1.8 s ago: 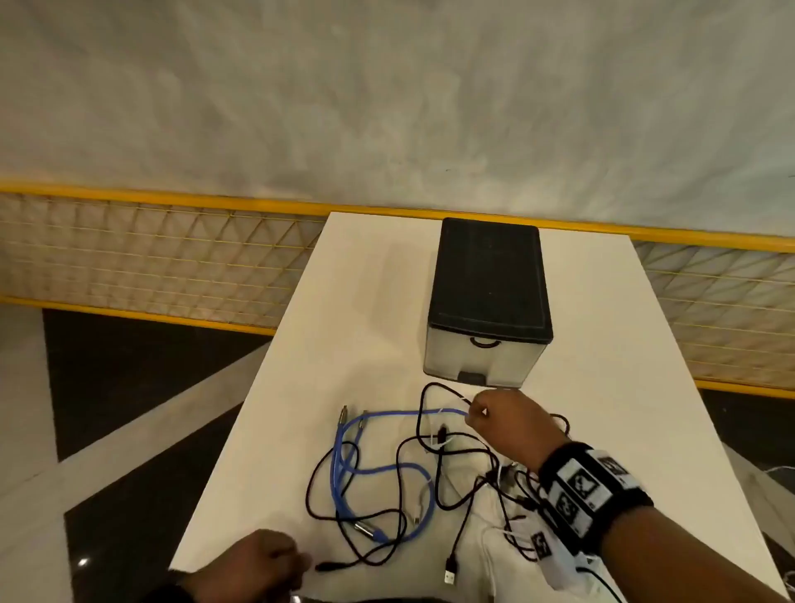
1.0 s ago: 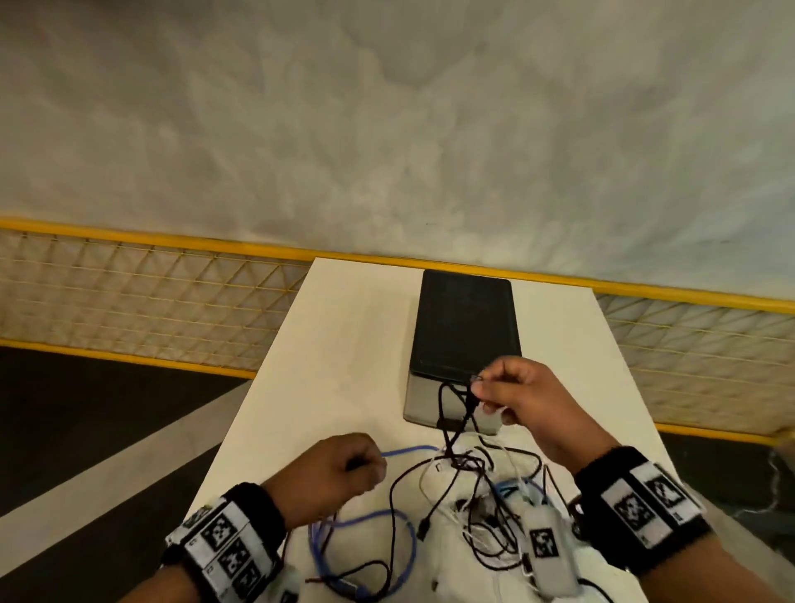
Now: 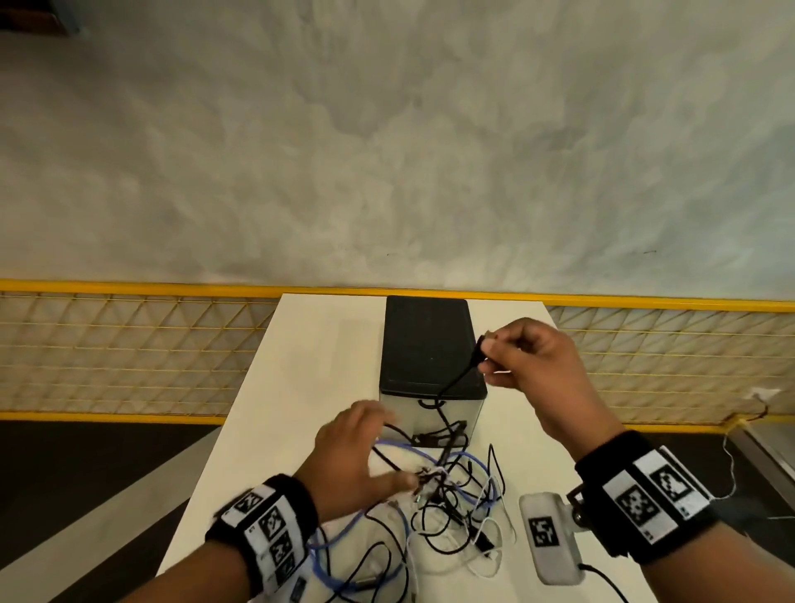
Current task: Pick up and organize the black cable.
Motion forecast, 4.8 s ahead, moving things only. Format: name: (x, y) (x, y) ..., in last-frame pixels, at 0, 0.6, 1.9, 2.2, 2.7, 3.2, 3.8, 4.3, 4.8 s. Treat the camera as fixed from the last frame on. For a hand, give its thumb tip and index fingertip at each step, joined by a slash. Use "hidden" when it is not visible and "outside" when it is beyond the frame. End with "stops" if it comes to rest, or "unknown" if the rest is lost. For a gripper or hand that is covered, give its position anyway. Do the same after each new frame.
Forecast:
thick black USB cable: (445, 395) (435, 384) (380, 390) (422, 353) (409, 433) (372, 416) (410, 419) (238, 396) (392, 443)
long black USB cable: (385, 547) (385, 547) (385, 547) (385, 547) (385, 547) (385, 547) (385, 547) (385, 547) (470, 502)
left hand: (418, 481)/(401, 419) (450, 358)/(455, 377) (303, 364)/(288, 377) (380, 387)/(372, 318) (394, 440)/(401, 436) (335, 372)/(342, 347) (400, 411)/(372, 425) (217, 396)/(199, 414) (418, 436)/(404, 462)
right hand: (487, 343)/(494, 346) (416, 447)/(419, 444) (471, 449)/(474, 460) (451, 433)/(453, 446) (446, 453)/(454, 458) (455, 437)/(455, 449) (447, 440)/(465, 460) (480, 445)/(488, 453) (486, 458)/(486, 439)

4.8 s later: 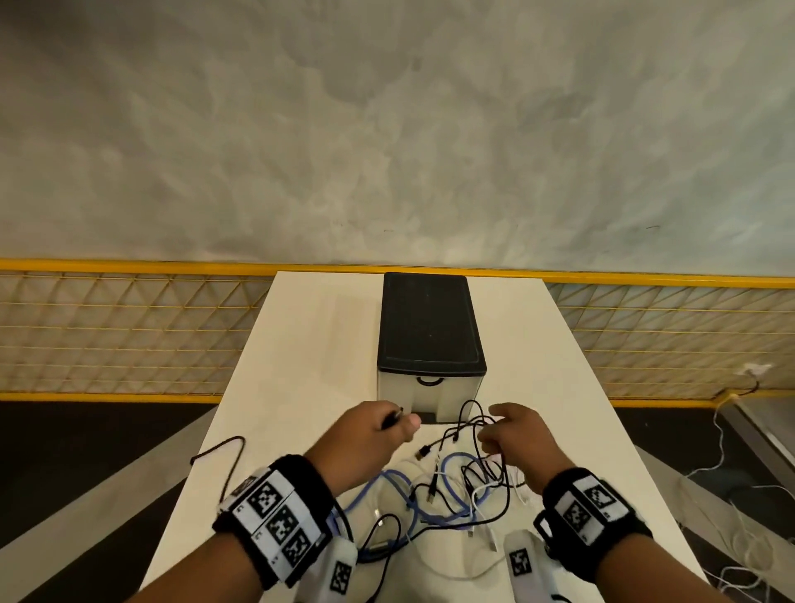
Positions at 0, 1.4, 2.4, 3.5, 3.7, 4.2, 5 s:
thick black USB cable: (391, 420) (456, 456) (440, 478) (390, 493) (353, 477) (405, 465) (344, 428)
long black USB cable: (472, 479) (528, 411) (482, 457) (462, 470) (430, 470) (441, 514) (356, 524)
white USB cable: (470, 522) (470, 522) (469, 419) (485, 470) (519, 489) stops
left hand: (418, 413)/(404, 439) (480, 373)/(479, 405) (467, 501)/(460, 498) (409, 523)/(397, 516) (380, 506)/(362, 502) (431, 472)/(418, 467) (371, 428)/(339, 451)
right hand: (486, 434)/(486, 415) (481, 429)/(481, 420) (471, 412)/(451, 419) (492, 413)/(483, 414) (494, 408)/(488, 405) (442, 420)/(433, 416) (448, 478)/(448, 479)

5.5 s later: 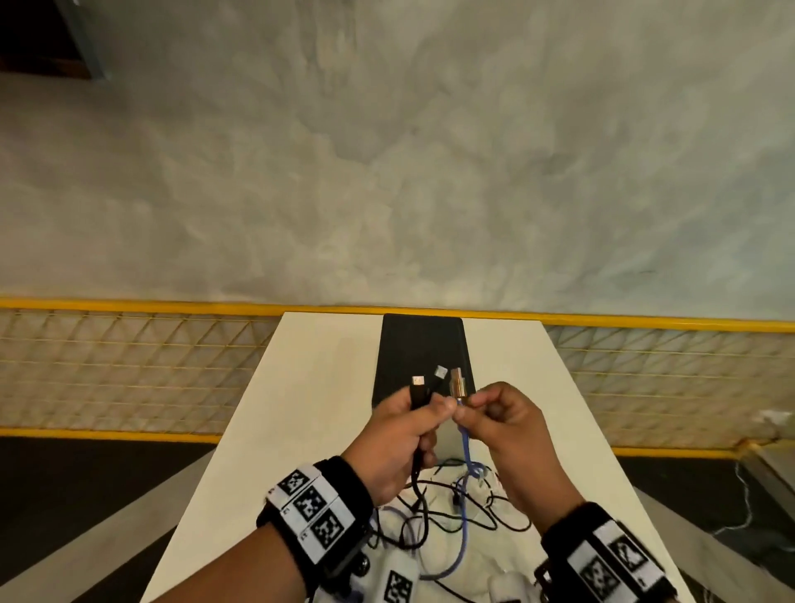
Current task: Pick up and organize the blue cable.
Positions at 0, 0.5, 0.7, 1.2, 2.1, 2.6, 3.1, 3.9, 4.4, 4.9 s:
thick black USB cable: (417, 448) (414, 462) (395, 459) (265, 513) (369, 570) (417, 439) (348, 458) (354, 572) (365, 447) (245, 474)
long black USB cable: (416, 504) (424, 523) (406, 521) (373, 518) outside (408, 549) (380, 549) (365, 530) (380, 551) (335, 527)
blue multi-plug cable: (466, 479) (480, 539) (441, 513) (397, 501) (435, 540) (438, 540) (406, 542) (415, 589) (382, 511) (305, 549)
left hand: (452, 405)/(445, 404) (438, 412)/(440, 416) (410, 400)/(420, 415) (280, 410)/(276, 431) outside/(374, 595) (448, 463)/(444, 460) (385, 482)/(369, 473) outside (399, 470)/(395, 461) (278, 470)/(268, 488)
right hand: (455, 410)/(466, 407) (461, 427)/(480, 428) (454, 447)/(441, 495) (499, 431)/(498, 434) (472, 399)/(458, 395) (451, 408)/(426, 410) (447, 420)/(433, 414) (456, 418)/(443, 424) (414, 434)/(402, 432) (471, 489)/(462, 491)

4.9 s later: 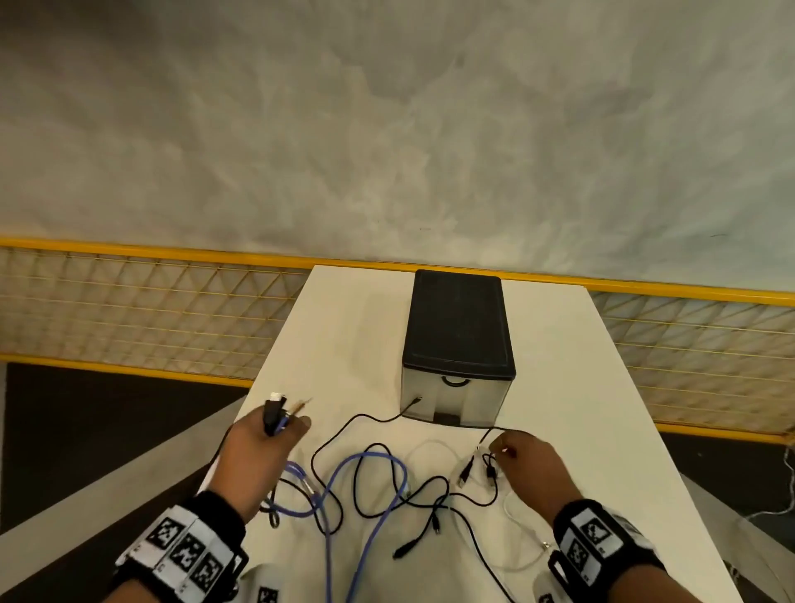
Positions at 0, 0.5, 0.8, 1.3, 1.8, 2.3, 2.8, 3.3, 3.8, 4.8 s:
thick black USB cable: (272, 420) (317, 424) (355, 395) (395, 370) (419, 354) (407, 407) (369, 387) (416, 399) (362, 458) (333, 442)
long black USB cable: (360, 479) (367, 465) (391, 472) (405, 488) (432, 473) (421, 520) (386, 497) (399, 502) (354, 526) (314, 535)
thin black USB cable: (491, 466) (530, 450) (534, 463) (489, 412) (461, 429) (472, 455) (446, 461) (440, 433) (436, 453) (431, 450)
blue multi-plug cable: (329, 504) (367, 493) (377, 484) (395, 488) (432, 473) (408, 519) (386, 518) (409, 538) (353, 554) (348, 543)
left hand: (305, 419)/(294, 436) (351, 415)/(352, 461) (390, 398)/(393, 418) (422, 360)/(450, 369) (452, 347)/(481, 354) (448, 404)/(458, 441) (404, 384)/(403, 402) (447, 432)/(448, 414) (378, 494)/(377, 484) (370, 470)/(354, 470)
right hand: (500, 453)/(490, 454) (480, 514)/(474, 496) (482, 530)/(480, 502) (480, 372)/(481, 354) (490, 392)/(488, 396) (493, 403)/(487, 418) (481, 392)/(467, 399) (464, 394)/(442, 392) (498, 392)/(486, 388) (517, 376)/(505, 369)

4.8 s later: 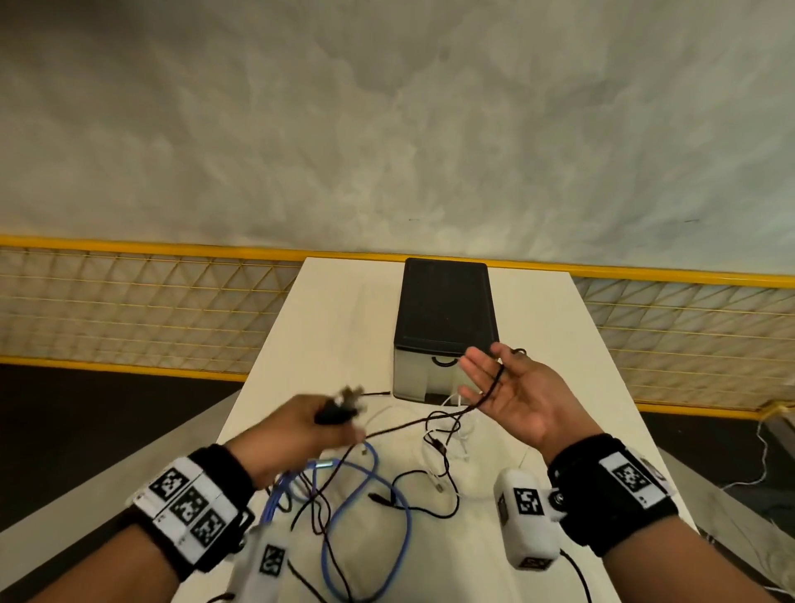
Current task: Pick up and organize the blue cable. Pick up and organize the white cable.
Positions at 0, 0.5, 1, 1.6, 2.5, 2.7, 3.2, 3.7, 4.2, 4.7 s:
thick black USB cable: (332, 414) (415, 425) (341, 390) (362, 446) (305, 401) (329, 413) (350, 368) (421, 397) (371, 381) (370, 401)
long black USB cable: (317, 497) (376, 493) (329, 492) (328, 495) (338, 451) (349, 450) (352, 436) (328, 406) (305, 404) (299, 421)
thin black USB cable: (422, 420) (459, 407) (448, 466) (452, 403) (355, 453) (359, 461) (363, 439) (358, 392) (382, 437) (384, 442)
short black USB cable: (445, 479) (445, 479) (445, 479) (445, 479) (430, 442) (428, 437) (421, 364) (461, 343) (445, 340) (512, 366)
blue multi-plug cable: (348, 504) (402, 512) (342, 480) (391, 489) (349, 447) (362, 448) (357, 440) (337, 421) (381, 456) (382, 467)
white USB cable: (447, 448) (447, 448) (447, 448) (447, 448) (447, 448) (447, 448) (438, 358) (468, 390) (461, 390) (467, 415)
left hand: (366, 439)/(351, 439) (440, 453)/(427, 444) (378, 403)/(370, 402) (386, 482)/(369, 472) (335, 405)/(321, 411) (358, 406)/(348, 420) (380, 362)/(373, 377) (451, 399)/(443, 410) (403, 388)/(403, 384) (398, 397)/(389, 417)
right hand: (501, 351)/(490, 345) (472, 361)/(458, 360) (476, 358)/(465, 358) (508, 342)/(502, 337) (440, 429)/(439, 431) (437, 438)/(443, 436) (453, 365)/(453, 363) (485, 301)/(477, 294) (526, 311)/(518, 306) (500, 311)/(498, 305)

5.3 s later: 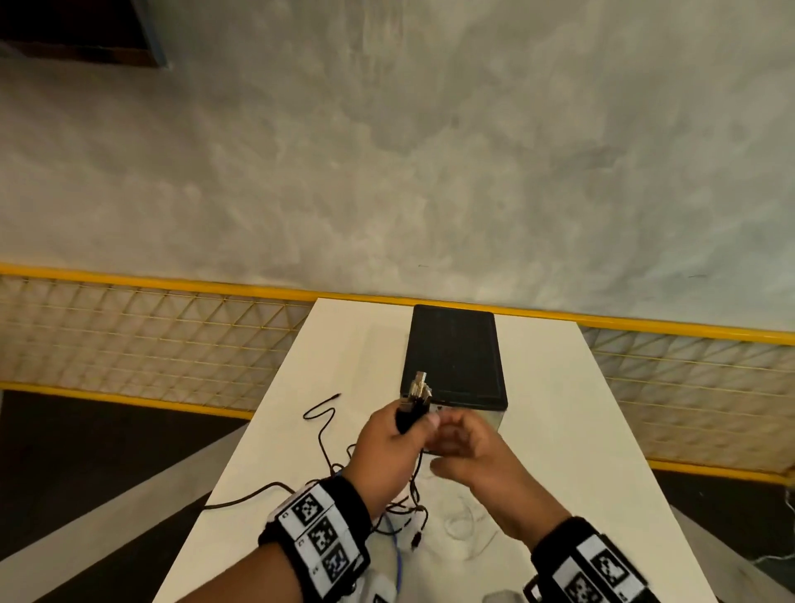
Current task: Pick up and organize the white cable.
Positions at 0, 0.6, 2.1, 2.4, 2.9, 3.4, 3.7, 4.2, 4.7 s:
thick black USB cable: (409, 416) (251, 304) (375, 378) (413, 383) (402, 376) (311, 322) (269, 331) (434, 441) (387, 409)
long black USB cable: (342, 466) (352, 446) (369, 476) (395, 490) (396, 488) (357, 441) (343, 448) (314, 458) (284, 464)
thin black USB cable: (397, 507) (382, 474) (374, 487) (398, 496) (398, 493) (372, 450) (367, 459) (336, 458) (309, 452)
short black USB cable: (416, 485) (358, 476) (361, 465) (408, 465) (408, 452) (351, 444) (336, 452) (353, 483) (370, 515)
blue multi-plug cable: (391, 535) (318, 437) (337, 493) (335, 485) (331, 470) (327, 455) (310, 454) (285, 476) (280, 481)
white USB cable: (457, 516) (481, 496) (460, 438) (452, 425) (435, 405) (415, 412) (415, 427) (488, 420) (426, 446)
left hand: (434, 414)/(436, 421) (284, 278)/(305, 294) (405, 380)/(410, 388) (455, 389)/(452, 391) (442, 371)/(435, 383) (330, 303)/(341, 332) (300, 314)/(295, 332) (471, 453)/(461, 440) (418, 406)/(413, 408)
right hand: (431, 469)/(428, 425) (465, 529)/(456, 531) (483, 407)/(485, 398) (450, 390)/(454, 384) (430, 415)/(428, 430) (457, 461)/(461, 472) (474, 452)/(483, 463) (430, 439)/(427, 449) (407, 457)/(411, 462)

